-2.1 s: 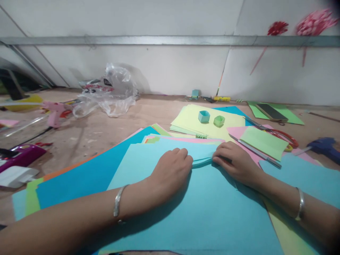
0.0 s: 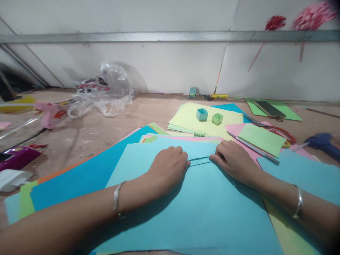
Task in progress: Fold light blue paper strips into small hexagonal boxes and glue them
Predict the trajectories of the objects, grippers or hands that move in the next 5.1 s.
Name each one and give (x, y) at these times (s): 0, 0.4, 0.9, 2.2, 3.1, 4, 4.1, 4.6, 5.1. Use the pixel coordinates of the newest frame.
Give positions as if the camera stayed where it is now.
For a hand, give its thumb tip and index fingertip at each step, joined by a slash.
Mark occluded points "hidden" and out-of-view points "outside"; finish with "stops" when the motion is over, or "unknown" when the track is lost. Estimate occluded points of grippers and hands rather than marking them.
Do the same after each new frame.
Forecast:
left hand: (185, 161)/(180, 166) (186, 162)/(180, 166) (186, 162)/(180, 167) (198, 169)/(195, 170) (197, 169)/(192, 170) (182, 166)/(177, 167) (180, 164)/(177, 168) (173, 167)/(175, 169) (165, 171)/(162, 161)
right hand: (211, 155)/(219, 160) (210, 155)/(219, 159) (211, 156)/(219, 157) (223, 165)/(224, 175) (226, 167)/(225, 177) (225, 169)/(227, 180) (225, 169)/(228, 181) (227, 169)/(228, 181) (229, 172)/(225, 180)

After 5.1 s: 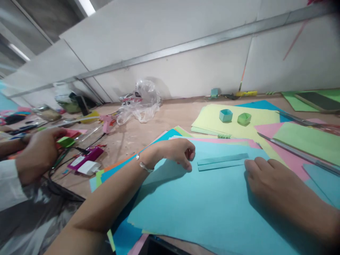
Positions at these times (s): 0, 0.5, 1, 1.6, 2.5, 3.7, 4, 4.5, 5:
light blue folded paper strip: (222, 162) (224, 162) (221, 161) (230, 160) (224, 164) (231, 170) (231, 171) (230, 168) (229, 160)
left hand: (192, 171)/(189, 161) (214, 170)/(204, 161) (213, 171)/(202, 161) (218, 163)/(203, 157) (224, 191)/(216, 183) (225, 177)/(218, 173) (221, 173)/(218, 178) (218, 166)/(216, 169) (218, 159)/(218, 160)
right hand: (265, 179)/(260, 188) (258, 170)/(253, 176) (234, 175)/(238, 173) (254, 169)/(259, 178) (252, 170)/(251, 179) (246, 166)/(242, 169) (247, 168)/(245, 173) (245, 163)/(243, 170) (245, 158)/(239, 161)

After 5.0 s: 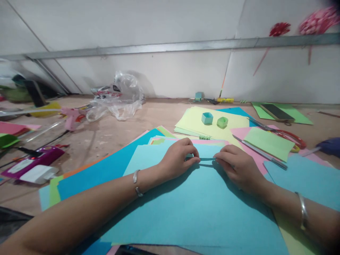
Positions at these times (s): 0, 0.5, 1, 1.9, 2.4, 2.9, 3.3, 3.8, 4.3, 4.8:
light blue folded paper strip: (207, 159) (204, 148) (194, 152) (194, 181) (191, 183) (211, 182) (212, 184) (214, 181) (192, 176) (191, 178)
left hand: (197, 158)/(197, 160) (191, 144)/(188, 137) (201, 147)/(202, 143) (213, 161)/(215, 182) (212, 172)/(210, 190) (217, 182)/(214, 203) (221, 187)/(215, 207) (229, 186)/(210, 195) (220, 165)/(211, 178) (216, 166)/(199, 172)
right hand: (220, 157)/(215, 160) (223, 154)/(214, 154) (215, 171)/(207, 162) (218, 160)/(214, 164) (216, 166)/(213, 171) (215, 178)/(212, 182) (218, 175)/(209, 179) (221, 172)/(210, 166) (218, 163)/(214, 165) (219, 165)/(215, 167)

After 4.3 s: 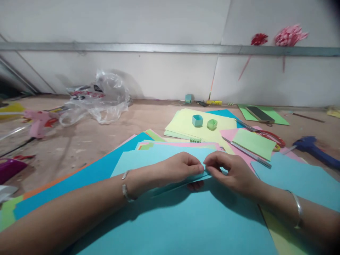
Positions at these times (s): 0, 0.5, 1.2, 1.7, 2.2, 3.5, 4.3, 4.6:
light blue folded paper strip: (183, 183) (182, 185) (183, 185) (183, 180) (184, 180) (183, 176) (197, 166) (201, 152)
left hand: (211, 169)/(202, 182) (207, 170)/(190, 178) (205, 172)/(193, 178) (201, 175)/(201, 180) (197, 177)/(203, 177) (195, 171)/(201, 162) (191, 166)/(201, 153) (185, 153)/(193, 138)
right hand: (209, 167)/(205, 168) (209, 168)/(206, 171) (211, 168)/(206, 170) (210, 166)/(206, 169) (207, 168)/(204, 169) (207, 185)/(203, 164) (212, 161)/(210, 167) (219, 150)/(217, 155)

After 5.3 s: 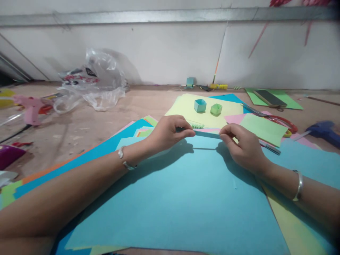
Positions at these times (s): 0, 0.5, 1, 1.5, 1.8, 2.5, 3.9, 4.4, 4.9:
light blue folded paper strip: (206, 135) (198, 131) (195, 129) (197, 132) (197, 142) (207, 147) (208, 161) (214, 178) (203, 177)
left hand: (195, 132)/(191, 136) (183, 109)/(172, 118) (210, 143)/(203, 153) (212, 150)/(202, 158) (200, 129)/(193, 139) (201, 145)/(203, 145) (213, 164)/(205, 156) (209, 174)/(205, 168) (200, 152)/(205, 146)
right hand: (224, 134)/(222, 138) (219, 140)/(217, 141) (215, 149)/(207, 150) (216, 151)/(207, 156) (214, 159)/(210, 169) (220, 155)/(212, 161) (229, 185)/(221, 193) (216, 171)/(205, 173) (211, 168)/(201, 168)

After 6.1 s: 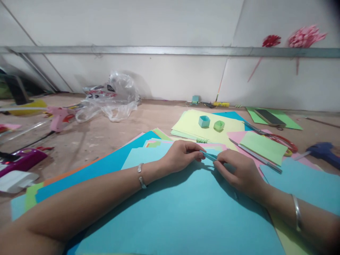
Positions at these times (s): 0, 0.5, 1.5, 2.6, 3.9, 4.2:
light blue folded paper strip: (212, 157) (215, 156) (195, 126) (200, 131) (213, 143) (196, 130)
slim metal craft knife: (257, 156) (257, 156) (236, 142) (225, 150) (228, 144) (229, 139)
left hand: (203, 154)/(205, 154) (204, 154)/(207, 153) (196, 133)/(189, 140) (200, 137)/(188, 145) (209, 148)/(201, 154) (190, 135)/(190, 139)
right hand: (217, 160)/(217, 163) (214, 162)/(214, 152) (249, 151)/(245, 154) (221, 152)/(219, 160) (225, 146)/(224, 156) (231, 143)/(224, 139)

